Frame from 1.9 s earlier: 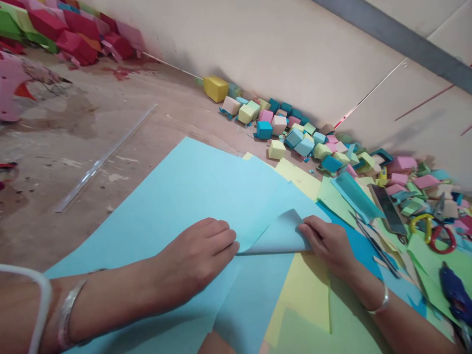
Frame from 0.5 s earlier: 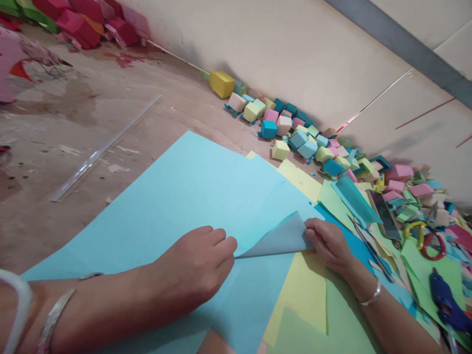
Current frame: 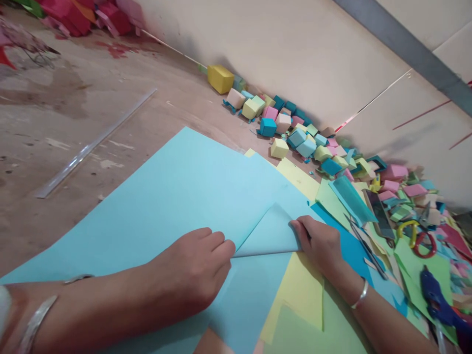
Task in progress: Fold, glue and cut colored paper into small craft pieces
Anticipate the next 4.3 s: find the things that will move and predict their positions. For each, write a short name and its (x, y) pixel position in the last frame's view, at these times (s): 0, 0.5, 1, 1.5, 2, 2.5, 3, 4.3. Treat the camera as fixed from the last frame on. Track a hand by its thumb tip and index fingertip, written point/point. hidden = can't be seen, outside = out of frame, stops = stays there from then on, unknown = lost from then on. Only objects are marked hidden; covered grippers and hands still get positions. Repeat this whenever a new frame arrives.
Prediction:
large light blue paper sheet: (225, 208) (226, 206) (227, 204) (227, 207) (227, 208) (227, 208) (225, 206) (257, 204)
left hand: (222, 259)/(210, 280) (236, 246)/(220, 261) (234, 251)/(222, 263) (234, 254)/(221, 266) (234, 250)/(222, 262) (230, 254)/(227, 259) (234, 260)/(247, 261) (289, 252)/(288, 247)
right hand: (293, 223)/(298, 229) (291, 223)/(299, 231) (297, 228)/(297, 233) (293, 227)/(304, 242) (291, 226)/(305, 241) unknown

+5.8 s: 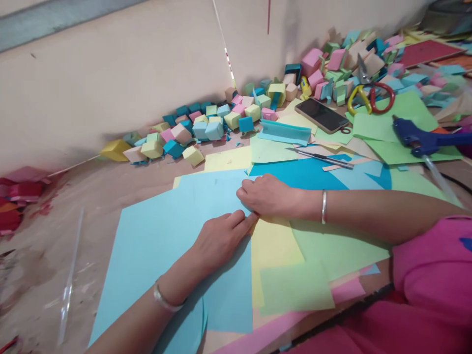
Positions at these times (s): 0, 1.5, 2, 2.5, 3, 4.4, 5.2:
large light blue paper sheet: (190, 226) (196, 223) (198, 229) (198, 235) (202, 233) (182, 228) (187, 214)
right hand: (253, 197)/(248, 198) (273, 215)/(269, 226) (263, 207)/(258, 213) (265, 201)/(261, 205) (268, 195)/(269, 202) (260, 217)/(262, 220) (271, 221)/(273, 227)

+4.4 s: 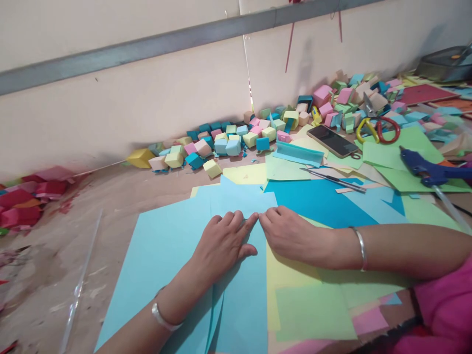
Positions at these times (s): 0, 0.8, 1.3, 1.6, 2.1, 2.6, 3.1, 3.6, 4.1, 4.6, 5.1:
large light blue paper sheet: (199, 236) (204, 222) (195, 226) (194, 231) (194, 237) (197, 276) (202, 274) (204, 272) (209, 280) stops
slim metal craft knife: (336, 180) (336, 180) (336, 180) (336, 180) (328, 172) (264, 198) (256, 205) (243, 210) (229, 220) (226, 223) (226, 227)
left hand: (258, 252)/(256, 215) (238, 238)/(229, 234) (244, 215)/(250, 200) (241, 220)/(260, 204) (246, 221)/(246, 209) (235, 215)/(232, 210) (232, 210)/(244, 204) (211, 210)/(217, 194) (224, 212)/(231, 202) (223, 209)/(229, 192) (224, 208)/(229, 192)
right hand: (276, 232)/(277, 236) (287, 237)/(289, 244) (295, 209)/(289, 215) (347, 182)/(347, 179) (349, 182)/(352, 181) (291, 191)/(287, 196) (279, 199)/(266, 199) (262, 205)/(263, 203) (256, 209)/(241, 213) (255, 216)/(239, 217) (260, 219)/(243, 222)

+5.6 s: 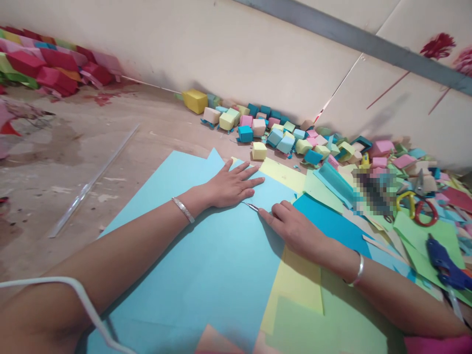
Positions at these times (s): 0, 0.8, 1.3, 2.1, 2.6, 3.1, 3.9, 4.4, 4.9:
slim metal craft knife: (254, 207) (246, 210) (239, 207) (231, 206) (221, 204) (215, 203) (197, 213) (312, 208) (307, 204)
left hand: (255, 191)/(264, 180) (255, 191)/(264, 180) (254, 185)/(264, 171) (243, 186)/(251, 172) unknown
right hand: (274, 220)/(261, 214) (264, 222)/(252, 213) (255, 220)/(245, 213) (248, 220)/(239, 214) (234, 217)/(230, 215) (222, 212)/(221, 211) (207, 221)/(202, 217) (324, 219)/(314, 205) (319, 220)/(313, 208)

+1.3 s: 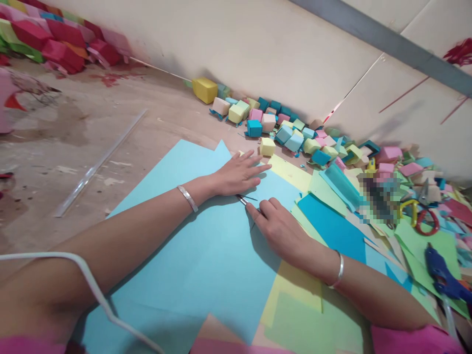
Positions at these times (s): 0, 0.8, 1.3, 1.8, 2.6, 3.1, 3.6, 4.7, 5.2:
slim metal craft knife: (244, 202) (236, 200) (226, 197) (220, 196) (202, 204) (316, 208) (310, 203) (301, 217) (334, 201)
light blue paper triangle: hidden hidden hidden hidden hidden hidden (234, 172) (296, 171) (296, 171)
left hand: (260, 180)/(271, 167) (249, 181)/(257, 167) unknown
right hand: (260, 216)/(249, 208) (252, 214)/(243, 209) (239, 211)/(234, 209) (227, 205)/(226, 204) (212, 212)/(207, 208) (327, 219)/(318, 205) (322, 220)/(317, 208) (329, 231)/(312, 219) (340, 219)/(337, 212)

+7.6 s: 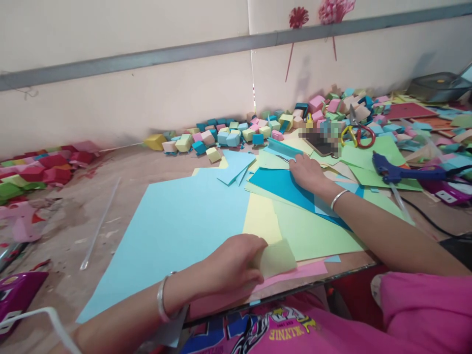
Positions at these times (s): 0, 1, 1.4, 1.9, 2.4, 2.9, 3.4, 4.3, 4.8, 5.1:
small light green paper piece: (276, 259) (242, 192) (238, 183) (234, 182) stops
teal paper sheet: (286, 188) (286, 188) (286, 188) (266, 180) (311, 185) (272, 167) (274, 167) (296, 182) (297, 185) (301, 186)
large light green paper sheet: (313, 231) (313, 231) (313, 231) (313, 231) (311, 224) (310, 222) (308, 224) (304, 212) (297, 206) (280, 203)
left hand: (262, 276)/(260, 261) (253, 216)/(254, 197) (233, 202)/(240, 183) (239, 204)/(232, 189) (240, 204)/(234, 190) (240, 204)/(234, 189) (241, 204)/(239, 189) (248, 190)/(249, 169) (254, 178)/(259, 180) (254, 208)/(256, 212)
right hand: (298, 167)/(294, 167) (296, 167)/(294, 167) (297, 165)/(294, 163) (269, 193)/(271, 184) (280, 180)/(272, 174) (278, 176)/(271, 175) (278, 178)/(277, 184) (276, 181)/(286, 182) (280, 181)/(290, 183) (287, 181)/(297, 181)

